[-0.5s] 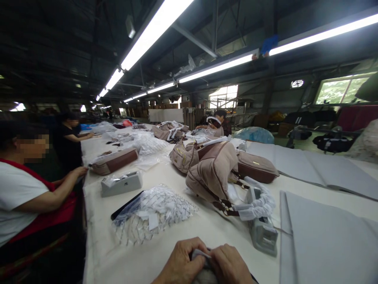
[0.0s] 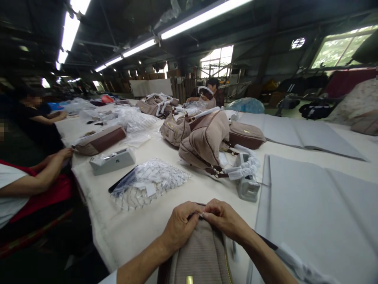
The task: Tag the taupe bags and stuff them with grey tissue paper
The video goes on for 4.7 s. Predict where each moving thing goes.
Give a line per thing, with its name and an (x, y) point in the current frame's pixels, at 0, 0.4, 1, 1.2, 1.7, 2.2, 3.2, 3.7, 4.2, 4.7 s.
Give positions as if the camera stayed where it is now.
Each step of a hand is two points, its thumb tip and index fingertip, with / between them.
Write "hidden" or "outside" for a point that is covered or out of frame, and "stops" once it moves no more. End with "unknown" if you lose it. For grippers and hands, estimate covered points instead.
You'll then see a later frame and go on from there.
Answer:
taupe handbag with brown trim: (198, 254) (196, 259) (205, 240) (206, 236) (206, 237) (196, 250) (201, 258) (199, 266) (196, 269) (196, 273)
left hand: (197, 215)/(207, 216) (198, 212)/(202, 209) (200, 217)/(201, 223) (200, 217)/(201, 222) (200, 216)/(201, 219) (196, 221)/(201, 218) (199, 224)/(202, 226) (199, 219)/(203, 221) (204, 218)/(199, 222) (202, 211)/(196, 220)
right hand: (204, 213)/(202, 217) (203, 214)/(203, 217) (259, 177)/(257, 181) (253, 177)/(255, 181) (253, 190)/(260, 194) (209, 211)/(216, 215) unknown

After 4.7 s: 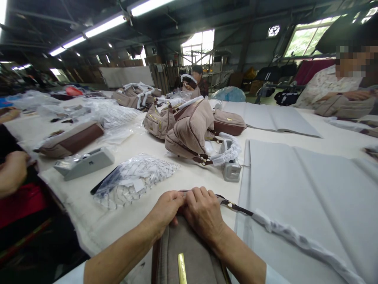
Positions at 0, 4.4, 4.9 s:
taupe handbag with brown trim: (188, 251) (139, 112) (139, 112)
left hand: (190, 197)/(185, 206) (136, 183)/(132, 183) (168, 201)/(174, 196)

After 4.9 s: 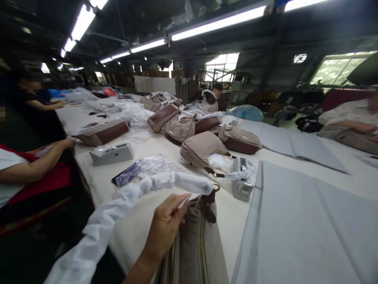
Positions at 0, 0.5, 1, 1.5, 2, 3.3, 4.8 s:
taupe handbag with brown trim: hidden (205, 254) (209, 263) (211, 259) (218, 255) (217, 250) (220, 243)
small white paper sleeve: (184, 202) (189, 213) (195, 225) (202, 226) (211, 222) (205, 209) (204, 209)

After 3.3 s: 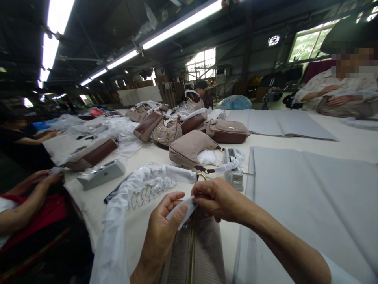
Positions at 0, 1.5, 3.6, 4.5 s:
taupe handbag with brown trim: (196, 251) (198, 243) (205, 227) (193, 236)
small white paper sleeve: (182, 211) (182, 211) (197, 211) (204, 213)
left hand: (187, 204)/(187, 200) (187, 210)/(189, 207) (198, 210)/(195, 223) (197, 217)/(203, 221)

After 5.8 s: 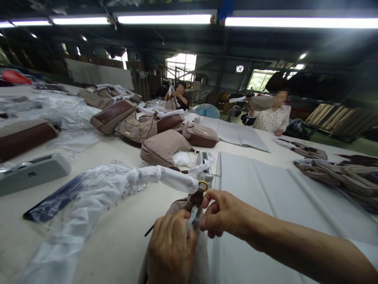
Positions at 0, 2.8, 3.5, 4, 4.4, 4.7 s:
taupe handbag with brown trim: (180, 248) (164, 233) (164, 233) (164, 233) (173, 242) (174, 243)
small white paper sleeve: (192, 219) hidden hidden (209, 227) hidden hidden
small white paper sleeve: hidden hidden hidden (100, 203) (170, 198) (173, 201)
left hand: (186, 223)/(192, 226) (91, 193)/(87, 192) (90, 194)/(88, 191) (105, 192)/(104, 192) (170, 197)/(168, 201) (172, 200)/(170, 203)

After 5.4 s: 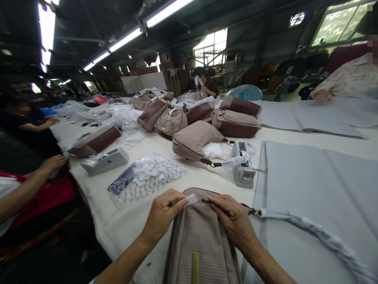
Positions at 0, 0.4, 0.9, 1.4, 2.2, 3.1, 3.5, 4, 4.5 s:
taupe handbag with brown trim: (201, 243) (204, 240) (206, 238) (204, 237) (199, 235) (198, 238) (197, 239) (200, 241) (208, 221)
small white paper sleeve: (190, 200) (200, 202) (203, 201) (201, 197) (197, 194) (195, 201) (197, 204) (194, 201) (193, 206)
left hand: (187, 200)/(189, 203) (198, 203)/(202, 201) (207, 199)/(210, 200) (206, 196)/(204, 200) (203, 198)/(203, 198) (196, 203)/(204, 203) (197, 203)/(205, 204) (202, 203)/(204, 205) (198, 205)/(195, 213)
right hand: (214, 203)/(206, 198) (209, 203)/(202, 203) (220, 200)/(214, 184) (213, 201)/(207, 199) (205, 197)/(205, 204) (203, 195)/(206, 207) (203, 202)/(202, 206) (203, 205)/(202, 206) (253, 163)/(251, 166)

